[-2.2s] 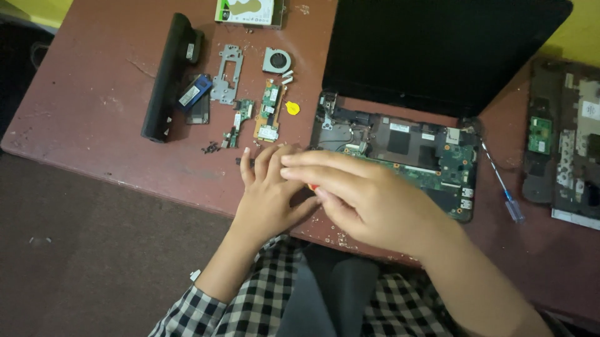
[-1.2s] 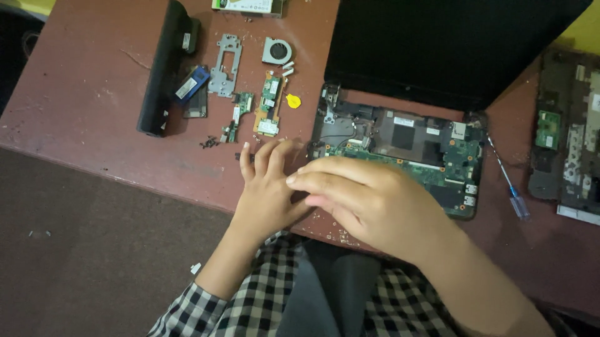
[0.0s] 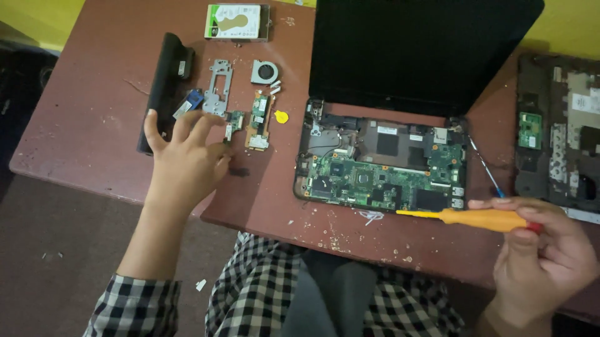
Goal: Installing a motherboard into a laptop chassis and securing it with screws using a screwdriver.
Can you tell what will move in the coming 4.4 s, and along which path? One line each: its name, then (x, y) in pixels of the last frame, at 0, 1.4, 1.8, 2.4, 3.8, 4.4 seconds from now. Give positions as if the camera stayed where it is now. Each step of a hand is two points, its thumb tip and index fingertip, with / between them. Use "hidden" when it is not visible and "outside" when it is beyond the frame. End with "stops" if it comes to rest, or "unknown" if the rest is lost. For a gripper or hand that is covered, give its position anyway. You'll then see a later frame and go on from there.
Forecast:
yellow-orange screwdriver: (473, 218) (482, 284) (488, 288) (497, 305) (463, 213) (431, 205)
small black screw: hidden (361, 239) (363, 240) (365, 252) hidden hidden
left hand: (223, 149)/(224, 158) (346, 237)/(347, 236) (359, 249)/(344, 253) (363, 260)/(325, 259) (357, 205)/(361, 195) (356, 205)/(360, 196)
right hand: (521, 234)/(523, 218) (555, 282)/(502, 261) (560, 302)/(539, 272) (560, 298)/(505, 271) (476, 221)/(485, 209) (455, 220)/(438, 208)

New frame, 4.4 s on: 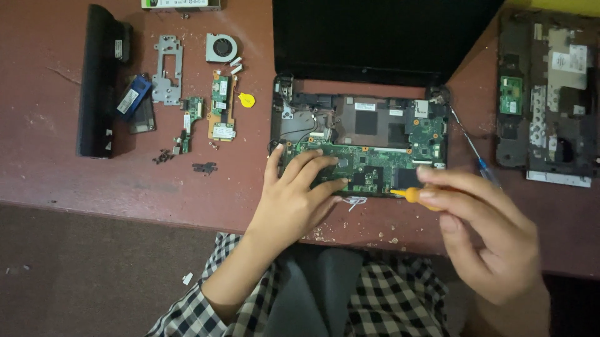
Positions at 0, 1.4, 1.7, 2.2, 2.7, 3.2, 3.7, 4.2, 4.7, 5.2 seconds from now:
yellow-orange screwdriver: (417, 196) (446, 191) (440, 192) (439, 187) (434, 190) (434, 192) (431, 183) (421, 197) (417, 198) (419, 202)
right hand: (443, 210)/(425, 198) (459, 190)/(447, 163) (439, 198)/(440, 180) (455, 193)/(445, 163) (451, 188)/(439, 171) (441, 186)/(452, 176) (440, 175)/(452, 170) (417, 195)/(433, 193) (418, 211)/(426, 193) (423, 210)/(426, 202)

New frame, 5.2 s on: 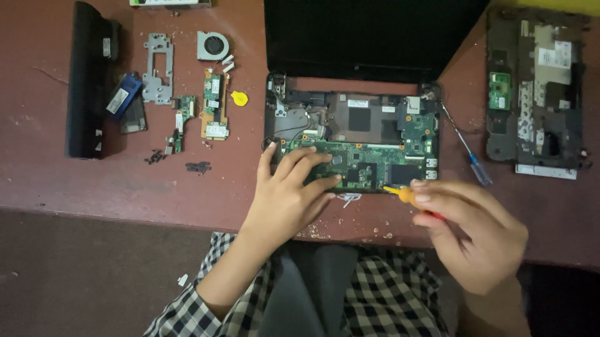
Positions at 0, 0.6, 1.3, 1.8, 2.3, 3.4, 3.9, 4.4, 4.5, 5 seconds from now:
yellow-orange screwdriver: (410, 197) (411, 210) (481, 205) (542, 206) (552, 210) stops
black laptop palm rest cover: (537, 89) (537, 89) (537, 89) (537, 89) (538, 86) (596, 40) (350, 139) stops
left hand: (330, 192)/(333, 181) (331, 192)/(334, 181) (332, 193)/(336, 179) (322, 187)/(310, 160) (307, 174)/(288, 137) (287, 191)/(273, 159) (148, 131)/(121, 105) (181, 54)/(155, 61) (180, 53)/(151, 49) (150, 62)/(151, 70)
right hand: (414, 204)/(417, 197) (421, 212)/(406, 202) (484, 194)/(507, 189) (560, 201)/(569, 207) (486, 137)/(519, 118) (513, 172)/(551, 159) (400, 199)/(411, 190) (419, 179)/(427, 174) (419, 179)/(427, 176) (418, 173)/(427, 170)

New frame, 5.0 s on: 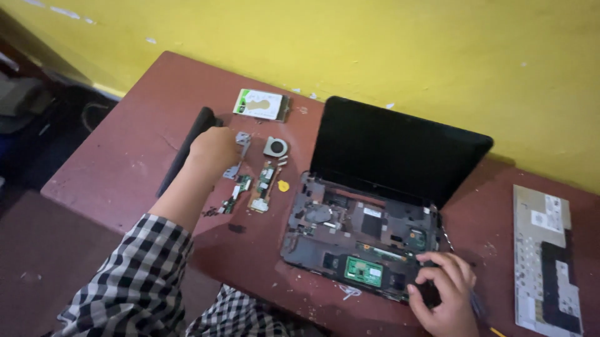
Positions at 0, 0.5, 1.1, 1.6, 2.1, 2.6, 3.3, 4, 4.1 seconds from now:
silver metal bracket: (238, 154) (237, 154) (241, 151) (298, 163) (375, 224) (377, 275) (364, 272) stops
left hand: (231, 150)/(229, 153) (216, 167)/(222, 174) (229, 162)/(225, 161) (296, 200)/(296, 186) (379, 263)/(372, 259) (338, 281)/(348, 255) (336, 270)/(334, 256) (337, 270)/(326, 260) (337, 270)/(332, 252)
right hand: (413, 286)/(420, 285) (415, 277)/(422, 281) (419, 279)/(426, 281) (378, 274)/(381, 267) (388, 268)/(396, 256) (414, 290)/(412, 278) (393, 289)/(394, 266) (393, 283)/(395, 272) (389, 285)/(394, 272)

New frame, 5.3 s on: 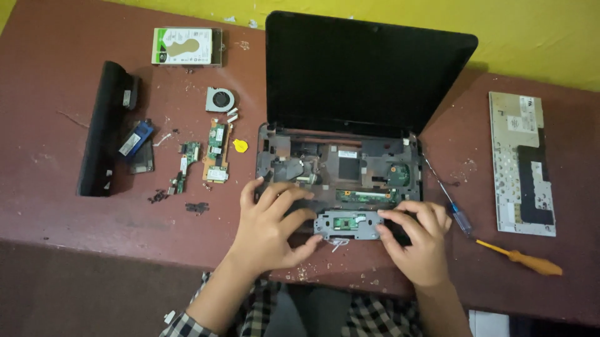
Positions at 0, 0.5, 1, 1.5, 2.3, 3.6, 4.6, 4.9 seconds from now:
silver metal bracket: (349, 225) (350, 225) (391, 223) (367, 228) (348, 217) stops
left hand: (321, 234)/(311, 218) (323, 232)/(315, 217) (363, 246)/(361, 215) (333, 237)/(339, 210) (325, 229)/(324, 201) (323, 227)/(312, 216) (319, 225)/(310, 216) (318, 226)/(309, 215)
right hand: (377, 222)/(381, 214) (377, 223)/(383, 216) (392, 239)/(398, 227) (386, 234)/(400, 210) (367, 229)/(372, 205) (378, 223)/(379, 215) (374, 221)/(379, 216) (381, 221)/(382, 215)

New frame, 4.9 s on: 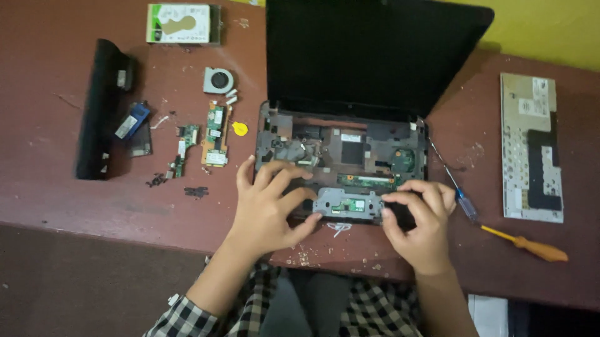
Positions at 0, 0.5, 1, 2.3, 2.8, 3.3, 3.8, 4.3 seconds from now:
yellow-orange screwdriver: (524, 243) (524, 243) (520, 242) hidden (424, 303) (433, 314) (439, 311) (422, 277)
left hand: (319, 211)/(310, 200) (318, 209)/(312, 200) (317, 213)/(305, 201) (236, 165)/(240, 166) (310, 272)/(312, 272) (310, 276)/(315, 274) (296, 268)/(309, 270) (298, 262)/(303, 217)
right hand: (384, 206)/(385, 200) (389, 207)/(383, 202) (505, 238)/(519, 208) unknown

